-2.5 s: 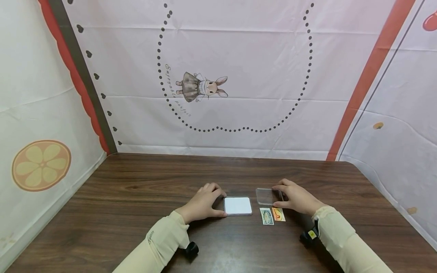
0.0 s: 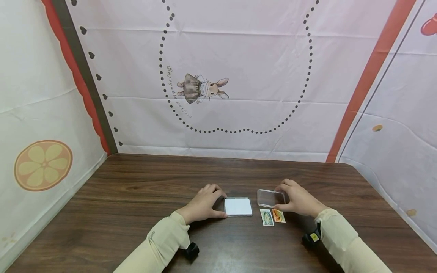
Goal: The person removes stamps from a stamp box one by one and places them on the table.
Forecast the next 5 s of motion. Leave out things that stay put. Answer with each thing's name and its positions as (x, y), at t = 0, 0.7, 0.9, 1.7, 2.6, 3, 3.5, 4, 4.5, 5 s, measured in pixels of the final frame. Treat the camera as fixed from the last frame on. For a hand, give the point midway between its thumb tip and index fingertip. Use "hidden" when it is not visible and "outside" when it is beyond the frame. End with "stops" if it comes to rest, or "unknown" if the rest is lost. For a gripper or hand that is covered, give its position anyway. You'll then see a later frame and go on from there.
clear plastic box lid: (271, 199) (269, 199) (267, 199) (262, 201) (258, 202) (255, 202) (253, 203) (251, 203) (249, 204) (247, 204)
right hand: (271, 202) (269, 202) (268, 202) (263, 204) (258, 204) (256, 204) (254, 205) (253, 206) (250, 206) (249, 205)

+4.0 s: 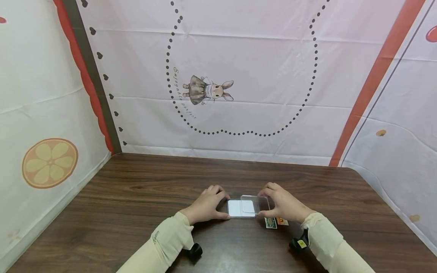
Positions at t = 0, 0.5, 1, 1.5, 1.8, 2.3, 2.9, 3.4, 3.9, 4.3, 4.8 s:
clear plastic box lid: (255, 205) (252, 205) (251, 205) (250, 206) (249, 207) (247, 207) (244, 207) stops
right hand: (256, 207) (254, 207) (252, 207) (251, 208) (250, 209) (247, 209) (245, 209) stops

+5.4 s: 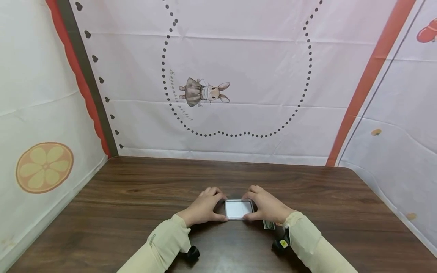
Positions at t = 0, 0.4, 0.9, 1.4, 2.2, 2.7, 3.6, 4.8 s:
right hand: (239, 210) (239, 210) (239, 211) (239, 211) (240, 209) (240, 207) (245, 195) (273, 184)

